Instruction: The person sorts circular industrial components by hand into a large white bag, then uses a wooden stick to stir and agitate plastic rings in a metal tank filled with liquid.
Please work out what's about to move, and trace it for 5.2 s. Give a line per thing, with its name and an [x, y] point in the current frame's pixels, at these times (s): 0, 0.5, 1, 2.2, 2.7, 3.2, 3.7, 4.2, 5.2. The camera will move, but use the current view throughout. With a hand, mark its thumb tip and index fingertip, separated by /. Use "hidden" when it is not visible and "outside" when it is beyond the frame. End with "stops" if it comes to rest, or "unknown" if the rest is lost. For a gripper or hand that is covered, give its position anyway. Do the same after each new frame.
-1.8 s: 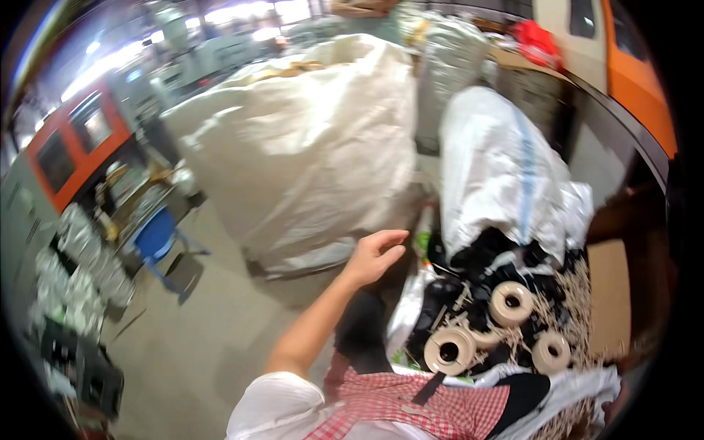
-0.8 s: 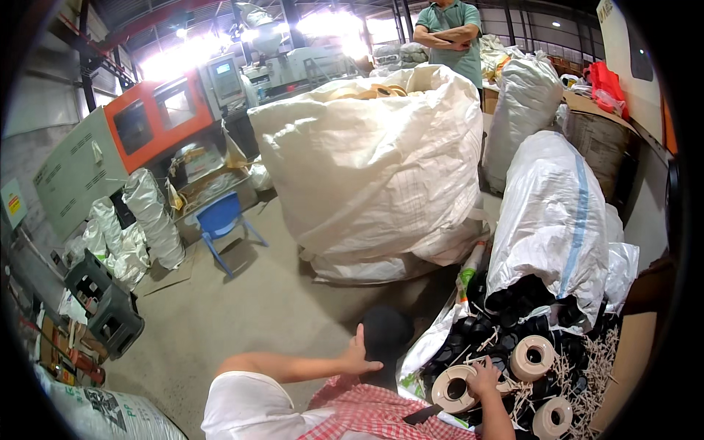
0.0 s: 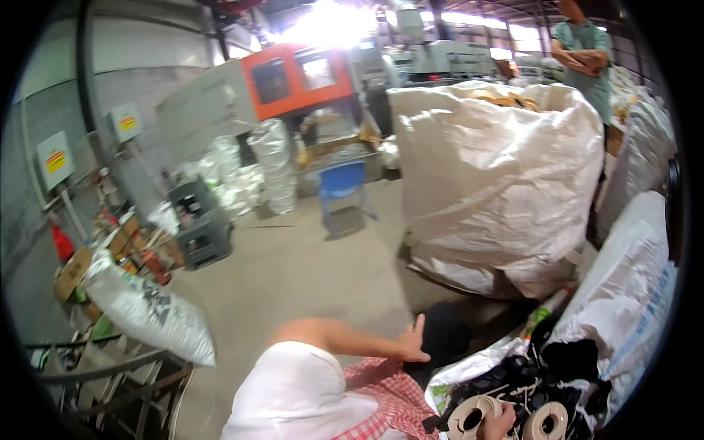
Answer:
beige plastic ring: [473, 419] [525, 408] [521, 403] [501, 402] [501, 402] [501, 402] [513, 399] [507, 401] [521, 330]
left hand: [427, 358]/[417, 313] [435, 355]/[428, 309] [408, 352]/[410, 313] [184, 373]/[52, 284] [189, 270]/[92, 210] [271, 183]/[185, 116] [461, 139]/[450, 86] [486, 132]/[477, 84] [511, 348]/[519, 342]
right hand: [491, 411]/[510, 401] [533, 408]/[548, 414] [526, 405]/[532, 401] unknown

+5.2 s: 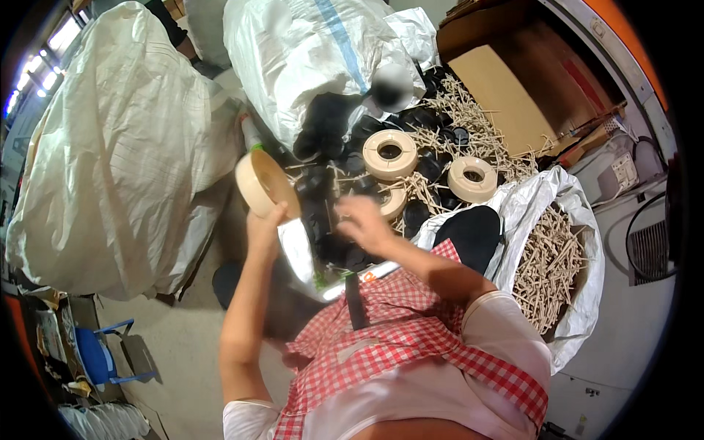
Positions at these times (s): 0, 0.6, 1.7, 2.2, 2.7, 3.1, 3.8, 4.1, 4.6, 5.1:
beige plastic ring: [266, 187] [313, 193] [310, 206] [319, 204] [315, 203] [332, 222] [332, 236] stops
beige plastic ring: [389, 154] [389, 154] [389, 154] [389, 154] [389, 154] [392, 153] [292, 174] [318, 196] stops
black plastic cap: hidden [329, 185] hidden [328, 198] [331, 214] [333, 223] [333, 225] hidden hidden hidden
black plastic cap: hidden hidden hidden hidden hidden hidden [359, 192] [331, 190] [334, 196] [332, 205]
left hand: [286, 204]/[280, 191] [299, 198]/[305, 185] [320, 211]/[316, 193] [323, 208]/[317, 191] [327, 212]/[319, 191] [318, 220]/[289, 201] [286, 179]/[281, 169] [321, 198]/[319, 183] [327, 209]/[326, 193] [329, 213]/[326, 198]
right hand: [342, 226]/[341, 210] [337, 169]/[334, 164] [327, 226]/[317, 190] [324, 207]/[335, 170] [332, 217]/[327, 182] [386, 174]/[391, 151] [362, 199]/[366, 195] [337, 213]/[338, 200] [333, 213]/[336, 183] [334, 212]/[332, 201]

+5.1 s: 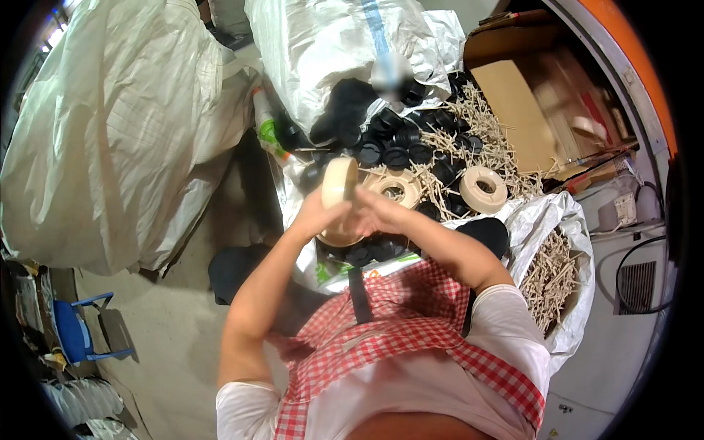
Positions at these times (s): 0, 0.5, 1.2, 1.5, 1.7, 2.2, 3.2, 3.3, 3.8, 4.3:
beige plastic ring: [339, 191] [344, 203] [354, 212] stops
beige plastic ring: [393, 191] [395, 194] [361, 177] [350, 147] [346, 139] [355, 195] [330, 190] [331, 188] [327, 181] [327, 181]
beige plastic ring: [588, 129] [588, 129] [588, 129] [588, 129] [588, 129] [588, 129] [479, 152] [483, 147] [419, 121] [405, 155]
black plastic cap: hidden hidden [398, 169] [398, 177] [410, 161] [365, 194] [329, 188] [329, 185] [328, 182] [326, 178]
left hand: [350, 206]/[345, 189] [327, 205]/[311, 192] [361, 180]/[355, 169] [366, 180]/[350, 151] [357, 170]/[346, 149] [362, 184]/[361, 177] [305, 182]/[291, 171] [308, 177]/[293, 165] [335, 170]/[329, 156] [366, 182]/[366, 167]
right hand: [354, 206]/[349, 193] [388, 217]/[390, 195] [402, 171]/[401, 159] [403, 169]/[408, 161] [414, 153]/[417, 147] [364, 194]/[363, 161] [466, 166]/[474, 152] [467, 160]/[476, 148] [421, 209]/[426, 194] [379, 169]/[379, 152]

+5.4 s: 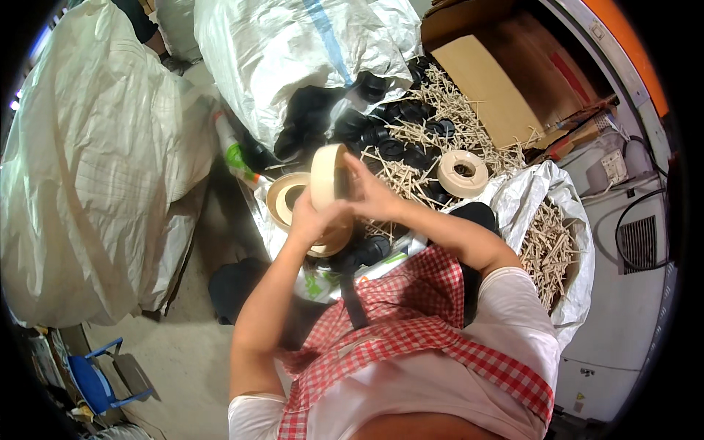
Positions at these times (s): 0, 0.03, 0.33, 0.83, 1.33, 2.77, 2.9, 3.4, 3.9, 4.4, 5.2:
beige plastic ring: [462, 173] [462, 173] [462, 173] [462, 173] [462, 173] [462, 173] [462, 173] [467, 175] [336, 154] [340, 172] [339, 179]
beige plastic ring: [329, 179] [329, 180] [333, 179] [330, 173] [331, 172] [328, 172] [327, 173] [301, 192] stops
black plastic cap: [344, 181] [344, 181] [344, 178] [344, 173] [345, 178] [339, 176] [339, 176] [298, 190] stops
black plastic cap: hidden hidden hidden hidden hidden hidden hidden hidden [369, 122] [349, 173] [347, 178]
left hand: [342, 201]/[332, 182] [342, 202]/[333, 183] [345, 204]/[336, 182] [339, 197]/[333, 179] [341, 196]/[331, 176] [339, 197]/[330, 176] [338, 196]/[329, 177] [271, 198]/[261, 192] [302, 176]/[310, 164] [341, 189]/[334, 165] [344, 196]/[329, 170]
right hand: [342, 190]/[354, 161] [341, 189]/[352, 162] [348, 177]/[340, 169] [339, 189]/[344, 162] [341, 203]/[353, 147] [339, 192]/[339, 173] [341, 188]/[342, 164] [456, 192]/[462, 163] [384, 137]/[381, 132] [360, 189]/[368, 183] [362, 179]/[366, 170]

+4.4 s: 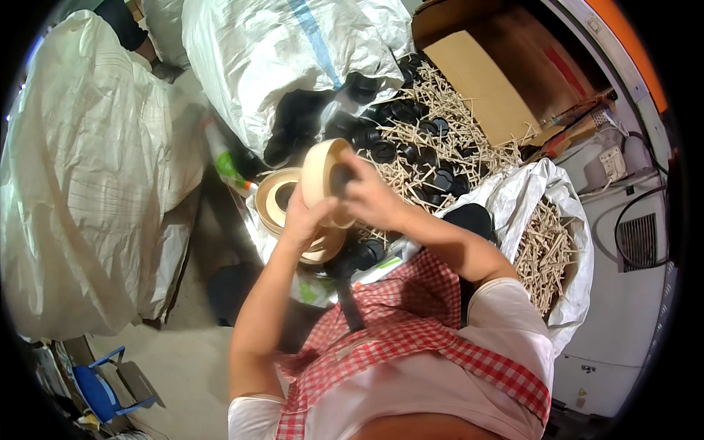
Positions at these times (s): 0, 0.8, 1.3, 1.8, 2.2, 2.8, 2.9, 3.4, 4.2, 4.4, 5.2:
beige plastic ring: [320, 249] [320, 249] [317, 243] [353, 247] hidden hidden hidden hidden hidden hidden hidden
beige plastic ring: [300, 222] [300, 222] [300, 213] [299, 272] hidden hidden hidden hidden hidden hidden hidden
beige plastic ring: [329, 183] [328, 189] [266, 204] [196, 430] hidden hidden hidden hidden hidden hidden hidden
beige plastic ring: [286, 199] [286, 199] [285, 207] [270, 370] hidden hidden hidden hidden hidden hidden hidden
beige plastic ring: hidden hidden hidden hidden hidden hidden hidden hidden [500, 113] [500, 113] [309, 198]
black plastic cap: [341, 179] [339, 184] [269, 195] [280, 320] hidden hidden hidden hidden hidden hidden hidden
left hand: [332, 197]/[325, 171] [336, 203]/[321, 176] [296, 231]/[279, 194] [278, 349]/[230, 352] unknown
right hand: [353, 194]/[361, 189] [355, 185]/[359, 175] [328, 232]/[328, 215] [338, 281]/[349, 219] unknown

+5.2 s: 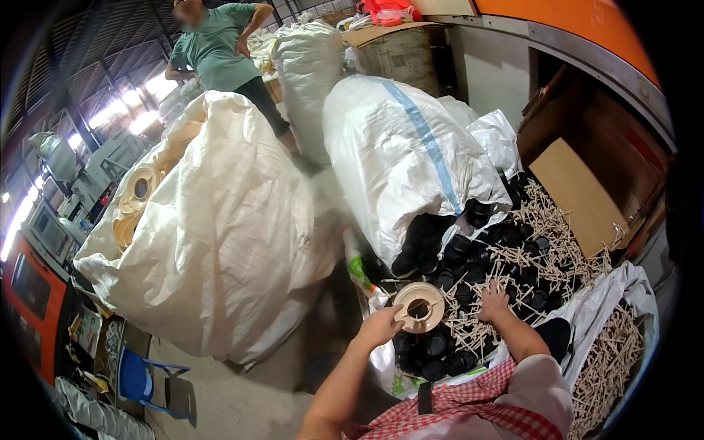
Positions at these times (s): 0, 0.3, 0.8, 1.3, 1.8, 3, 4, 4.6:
bunch of beige plastic sprues: hidden hidden [493, 287] [479, 287] [554, 249] hidden hidden hidden
bunch of beige plastic sprues: hidden hidden hidden hidden hidden [466, 320] [468, 316] [505, 279]
right hand: [485, 314]/[487, 291] [483, 316]/[487, 283] [490, 310]/[491, 287] [482, 302]/[478, 286] [550, 254]/[544, 232] [469, 336]/[463, 313] [481, 328]/[477, 312] [513, 272]/[517, 260]

